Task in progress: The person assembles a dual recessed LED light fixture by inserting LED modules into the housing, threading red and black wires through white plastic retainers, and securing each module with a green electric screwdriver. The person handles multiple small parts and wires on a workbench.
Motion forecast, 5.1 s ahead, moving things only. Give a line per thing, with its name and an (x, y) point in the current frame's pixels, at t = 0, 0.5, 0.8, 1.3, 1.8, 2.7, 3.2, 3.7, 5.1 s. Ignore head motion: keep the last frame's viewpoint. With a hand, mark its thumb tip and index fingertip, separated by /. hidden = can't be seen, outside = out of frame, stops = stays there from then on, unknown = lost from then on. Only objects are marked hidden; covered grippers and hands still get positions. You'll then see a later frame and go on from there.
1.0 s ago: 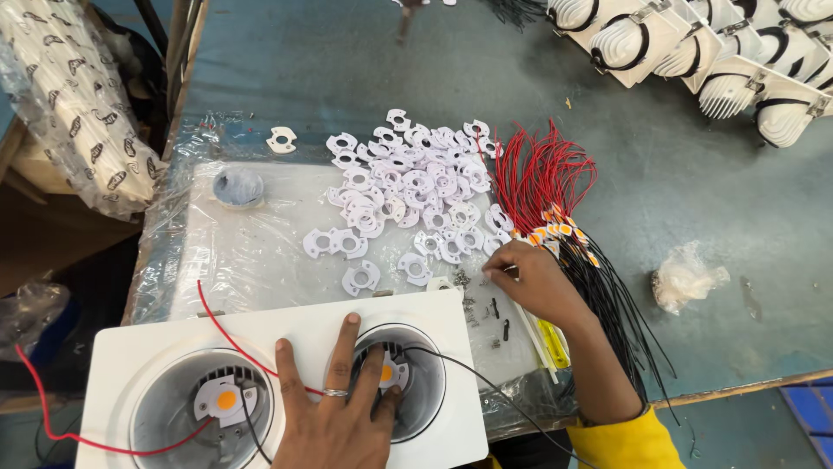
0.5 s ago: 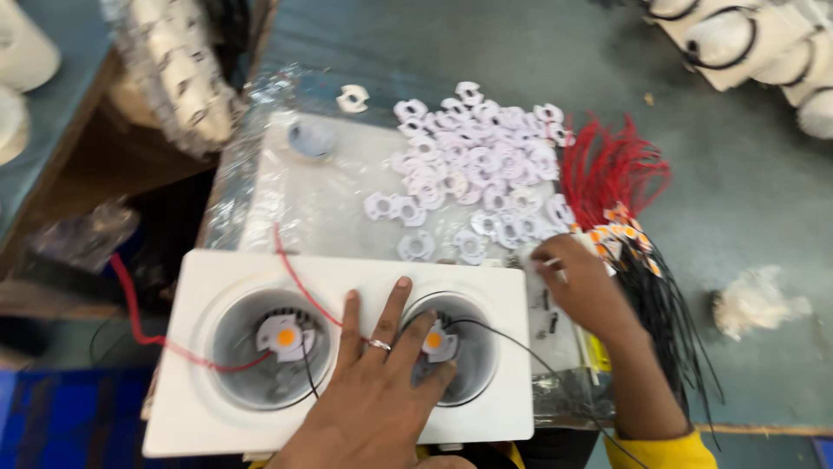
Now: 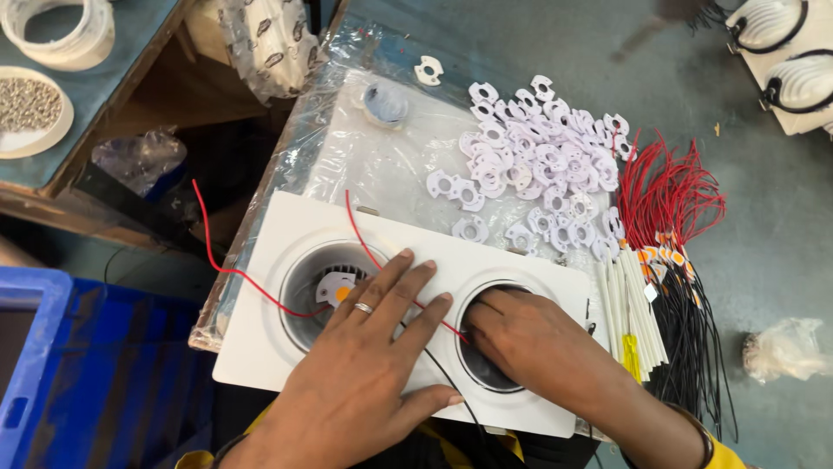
white dual recessed light housing: (410, 317) (403, 313) (401, 321) (403, 311) (399, 309) (391, 309) (414, 307) (422, 328) (414, 322)
green electric screwdriver: (683, 10) (774, 133) (759, 60) (670, 338) (654, 329) (639, 337) hidden hidden (785, 107)
left hand: (453, 400)/(440, 299) (448, 401)/(437, 300) (446, 403)/(435, 302) (455, 400)/(442, 301) (453, 400)/(441, 303) (456, 394)/(441, 297) (450, 402)/(451, 310) (508, 331)/(520, 275) (472, 278)/(493, 237)
right hand: (478, 342)/(477, 328) (660, 201)/(666, 160) (799, 52)/(755, 36) outside/(702, 331) outside/(661, 324) (769, 426)/(644, 310) (565, 337)/(618, 285) (547, 367)/(574, 361) (593, 411)/(592, 397)

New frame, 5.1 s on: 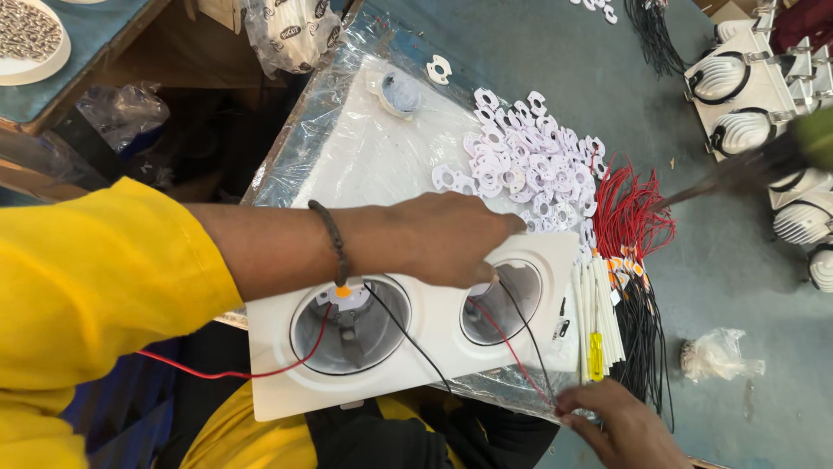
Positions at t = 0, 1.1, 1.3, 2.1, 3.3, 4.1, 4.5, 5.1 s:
white dual recessed light housing: (423, 319) (419, 316) (418, 315) (420, 313) (417, 286) (418, 284) (419, 275) (440, 326)
red and black LED wire pair: (521, 345) (498, 302) (501, 301) (484, 303) (499, 280) (478, 366) (473, 387) (473, 387)
left hand: (487, 280)/(506, 242) (485, 266)/(498, 222) (484, 268)/(495, 226) (487, 272)/(502, 224) (489, 234)/(496, 197) (488, 235)/(494, 195) (481, 230)/(466, 190) (400, 328)/(362, 270)
right hand: (570, 415)/(568, 402) (490, 310)/(493, 306) (496, 316)/(494, 311) (492, 313)/(485, 301) (483, 360)/(484, 359) (470, 423)/(475, 427) (499, 444)/(502, 443) (450, 319)/(437, 310)

